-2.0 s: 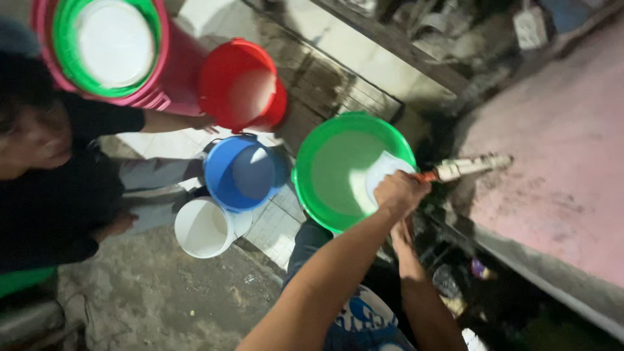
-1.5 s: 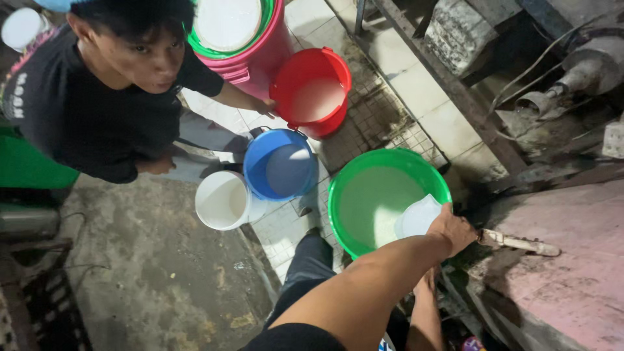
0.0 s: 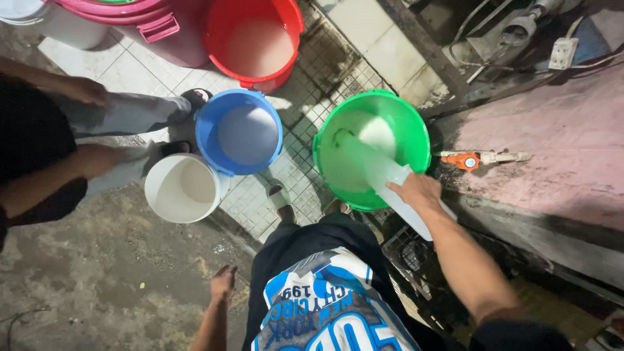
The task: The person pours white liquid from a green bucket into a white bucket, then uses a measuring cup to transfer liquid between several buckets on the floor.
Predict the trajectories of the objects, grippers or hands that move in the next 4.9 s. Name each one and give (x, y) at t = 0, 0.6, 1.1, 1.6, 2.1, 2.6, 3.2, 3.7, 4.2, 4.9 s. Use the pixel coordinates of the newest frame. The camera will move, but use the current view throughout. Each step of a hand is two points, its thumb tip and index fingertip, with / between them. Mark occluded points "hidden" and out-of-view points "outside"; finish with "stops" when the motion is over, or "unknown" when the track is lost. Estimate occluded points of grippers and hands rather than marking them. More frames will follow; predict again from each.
translucent plastic measuring jug: (409, 197) (400, 189) (410, 164) (412, 154) (414, 160) (406, 156) (416, 156) (416, 161) (415, 161) (424, 166)
left hand: (239, 259)/(231, 257) (309, 192)/(299, 182) (464, 165)/(462, 152) (473, 157)/(449, 169) (283, 231)/(270, 207) (312, 241)/(306, 238) (327, 201)/(318, 200) (315, 210)/(312, 210) stops
right hand: (386, 187)/(409, 189) (371, 169)/(392, 170) (425, 170)/(407, 181) (421, 166)/(405, 173) (422, 167)/(403, 170) (410, 170)/(399, 179) (419, 170)/(405, 178) (420, 178)/(412, 183) (419, 178)/(411, 185) (430, 182)/(419, 188)

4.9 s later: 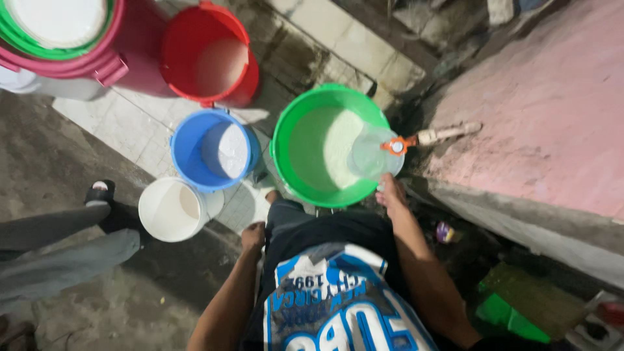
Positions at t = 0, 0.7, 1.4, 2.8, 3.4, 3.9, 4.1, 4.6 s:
translucent plastic measuring jug: (376, 154) (384, 167) (391, 165) (392, 167) (391, 165) stops
right hand: (383, 170)/(377, 179) (394, 182)/(387, 188) (399, 180)/(392, 186) (398, 180)/(395, 183) (397, 180)/(392, 183) stops

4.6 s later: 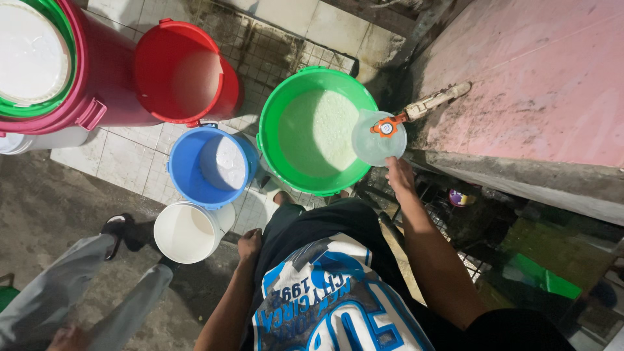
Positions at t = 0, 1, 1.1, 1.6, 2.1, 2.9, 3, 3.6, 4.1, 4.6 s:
left hand: (262, 220)/(260, 222) (263, 219)/(261, 220) (263, 219)/(261, 220) (262, 218)/(260, 219) (263, 218)/(261, 219) (264, 217)/(262, 218) (264, 217)/(261, 218) (262, 218)/(261, 218) (304, 170)/(302, 167) (391, 129)/(370, 141)

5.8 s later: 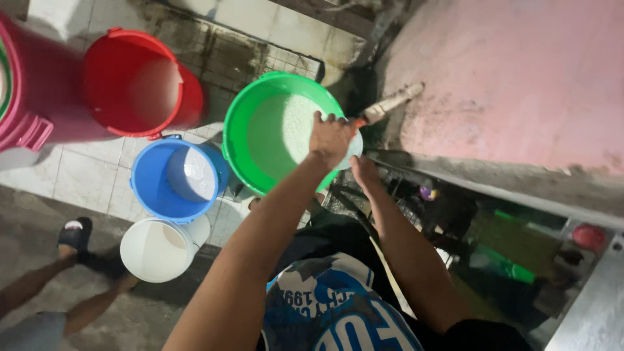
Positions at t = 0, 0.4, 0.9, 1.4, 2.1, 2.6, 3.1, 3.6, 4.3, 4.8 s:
translucent plastic measuring jug: (351, 146) (337, 156) (345, 176) (335, 174) (340, 139) (345, 137) (350, 141) (348, 140) (344, 145) (344, 138)
orange tap handle: (349, 127) (357, 131) (357, 131) (357, 131) (362, 128) (351, 131) stops
left hand: (353, 137)/(353, 126) (260, 235)/(233, 222) (230, 263)/(220, 265) (293, 178)/(286, 167) (369, 128)/(351, 139) (274, 192)/(261, 177) (245, 236)/(254, 252) (234, 232)/(233, 249) (229, 230)/(224, 248) (243, 230)/(241, 239)
right hand: (347, 149)/(348, 153) (349, 158)/(361, 168) (316, 162)/(341, 162) (308, 154)/(332, 154) (345, 151)/(344, 156) (355, 149)/(348, 154) (359, 153)/(356, 155) (358, 149)/(357, 151) stops

